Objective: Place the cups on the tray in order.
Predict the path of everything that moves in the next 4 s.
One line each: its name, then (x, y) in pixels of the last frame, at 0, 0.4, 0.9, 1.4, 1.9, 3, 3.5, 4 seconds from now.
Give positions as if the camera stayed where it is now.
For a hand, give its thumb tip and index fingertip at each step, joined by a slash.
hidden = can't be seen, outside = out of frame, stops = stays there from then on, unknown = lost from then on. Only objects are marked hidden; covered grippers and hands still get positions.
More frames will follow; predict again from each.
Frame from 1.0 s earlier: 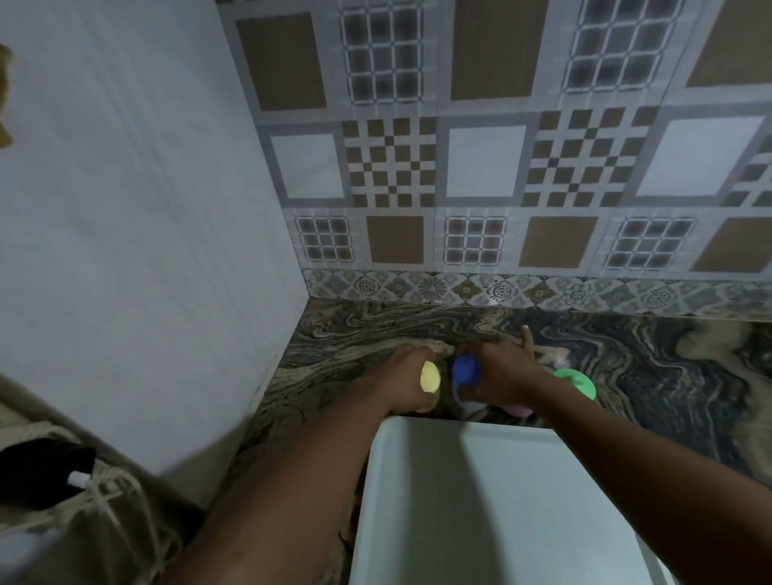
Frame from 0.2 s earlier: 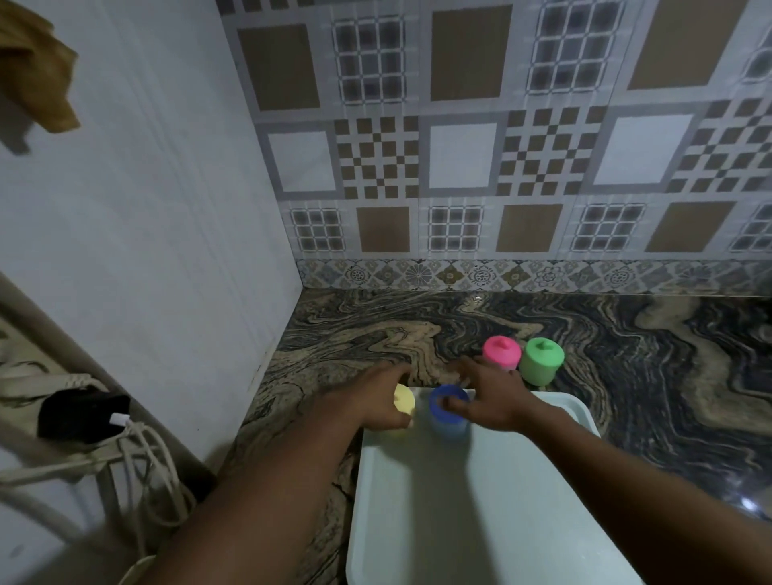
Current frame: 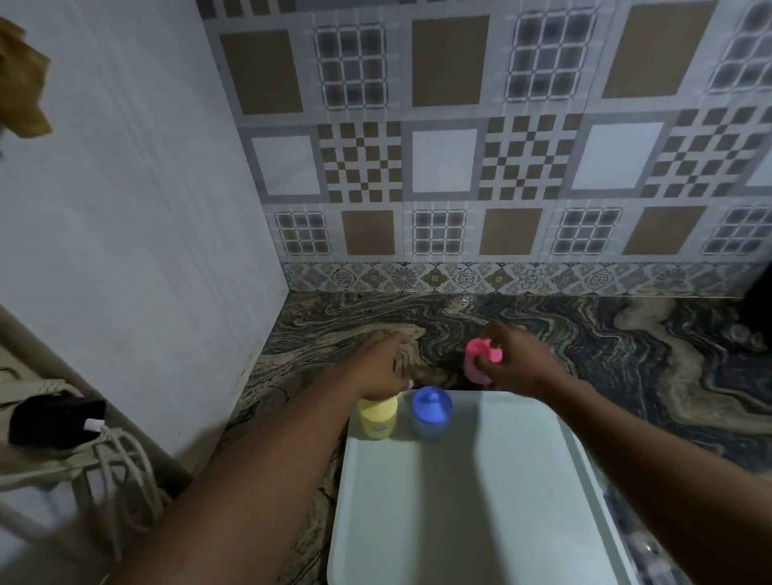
pink lidded cup: (480, 361) (489, 353) (497, 356) (493, 411) (492, 407) (481, 390) stops
green lidded cup: (522, 358) (515, 358) (520, 360) (528, 407) (534, 410) (512, 312) stops
pale green plastic tray: (470, 497) (470, 497) (470, 497) (470, 497) (470, 497) (459, 442) (462, 394) (468, 360)
left hand: (413, 384)/(406, 333) (477, 382)/(470, 327) (496, 380)/(493, 341) (490, 429)/(492, 389) (488, 402)/(490, 362) (453, 511)/(438, 457) (449, 427)/(437, 389) (451, 370)/(440, 341)
right hand: (475, 358)/(483, 346) (510, 376)/(510, 327) (520, 372)/(512, 340) (527, 432)/(524, 388) (533, 423)/(539, 391) (487, 516)/(495, 465) (475, 430)/(486, 395) (473, 372)/(483, 347)

